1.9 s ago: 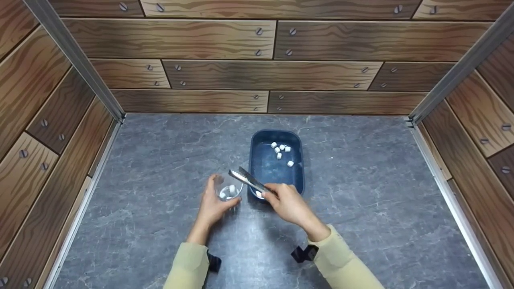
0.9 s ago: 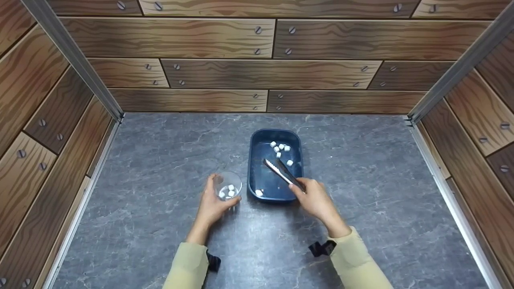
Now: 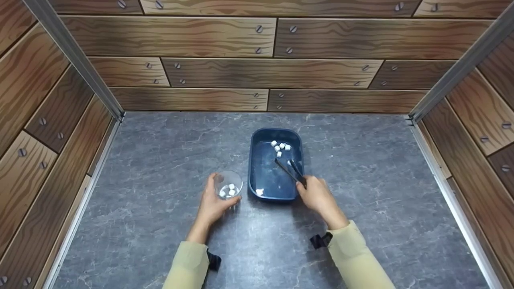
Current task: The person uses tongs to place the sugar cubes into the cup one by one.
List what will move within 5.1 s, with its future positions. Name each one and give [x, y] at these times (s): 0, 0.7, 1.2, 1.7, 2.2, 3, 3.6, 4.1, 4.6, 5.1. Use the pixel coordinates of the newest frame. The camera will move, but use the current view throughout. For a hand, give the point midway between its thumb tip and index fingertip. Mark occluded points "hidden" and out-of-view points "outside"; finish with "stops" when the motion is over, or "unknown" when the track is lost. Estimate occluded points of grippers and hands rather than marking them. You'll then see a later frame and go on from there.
metal tongs: [293, 173] [293, 170] [292, 171] [292, 170] [289, 173] [286, 174] [287, 173] [283, 171] [269, 176] [254, 185]
white sugar cube: [290, 162] [290, 162] [290, 162] [290, 162] [285, 163] [278, 166] [278, 165] [273, 162] [256, 164] [238, 174]
right hand: [305, 186] [306, 182] [304, 182] [304, 182] [301, 182] [299, 185] [298, 180] [297, 179] [284, 185] [270, 193]

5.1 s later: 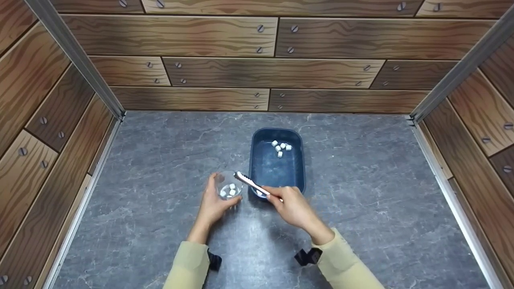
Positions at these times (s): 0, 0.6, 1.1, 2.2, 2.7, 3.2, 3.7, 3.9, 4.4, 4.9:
metal tongs: [255, 185] [256, 183] [273, 173] [286, 168] stops
right hand: [271, 193] [271, 190] [287, 181] [298, 176] stops

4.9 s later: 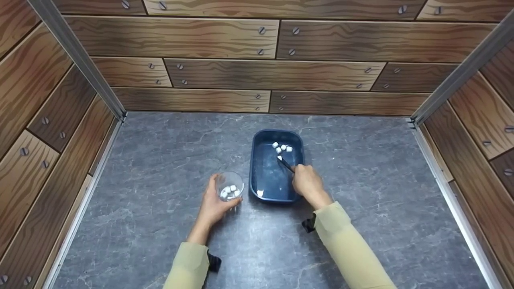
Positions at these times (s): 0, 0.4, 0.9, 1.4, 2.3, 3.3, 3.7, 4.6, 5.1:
metal tongs: [288, 166] [283, 166] [280, 167] [278, 169] [254, 187] [270, 177] [275, 171] [285, 159] [286, 159]
white sugar cube: [279, 158] [273, 157] [268, 155] [264, 157] hidden hidden hidden hidden hidden
right hand: [300, 176] [296, 173] [294, 174] [292, 178] [272, 195] [283, 185] [289, 178] [297, 166] [298, 166]

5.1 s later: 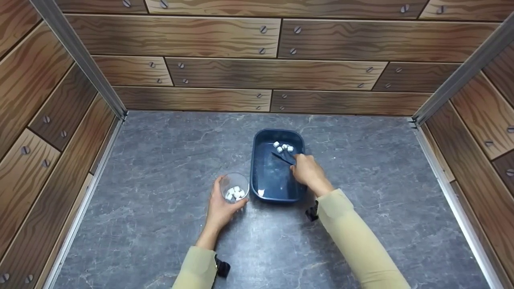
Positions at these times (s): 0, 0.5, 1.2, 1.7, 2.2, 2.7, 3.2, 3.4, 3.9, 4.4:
metal tongs: [287, 158] [286, 157] [286, 158] [286, 158] [284, 161] [281, 170] [283, 174] [283, 174] [276, 174] [262, 183]
white sugar cube: [279, 149] [279, 149] [276, 150] [276, 151] [275, 155] [270, 161] [270, 163] [270, 164] [262, 163] [245, 171]
right hand: [299, 166] [298, 168] [298, 168] [298, 168] [296, 171] [293, 176] [296, 181] [297, 181] [291, 183] [278, 191]

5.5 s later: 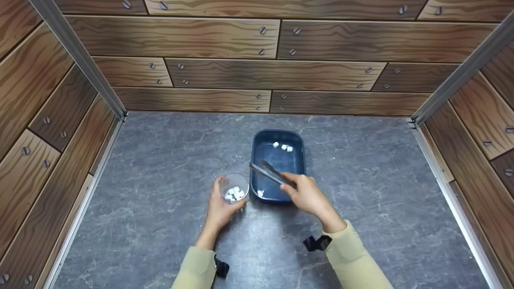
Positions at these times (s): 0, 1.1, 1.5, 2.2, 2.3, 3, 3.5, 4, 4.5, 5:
metal tongs: [272, 174] [291, 155] [293, 155] [294, 154] [294, 154] [294, 154] [293, 155] [292, 160] stops
right hand: [286, 182] [302, 164] [306, 167] [307, 165] [307, 165] [308, 165] [308, 166] [308, 171] stops

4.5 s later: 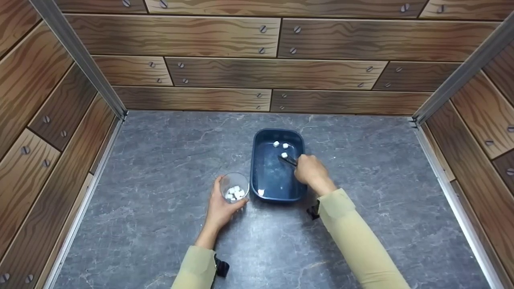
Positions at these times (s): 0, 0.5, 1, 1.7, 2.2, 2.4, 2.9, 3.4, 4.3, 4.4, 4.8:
metal tongs: [292, 161] [290, 161] [282, 165] [267, 177] [256, 187] [257, 186] [268, 180] [275, 174] [287, 155] stops
white sugar cube: [284, 155] [283, 155] [271, 159] [252, 166] [240, 179] hidden hidden hidden hidden hidden hidden
right hand: [307, 172] [306, 172] [295, 173] [282, 183] [274, 192] [274, 192] [283, 187] [288, 181] [299, 161] stops

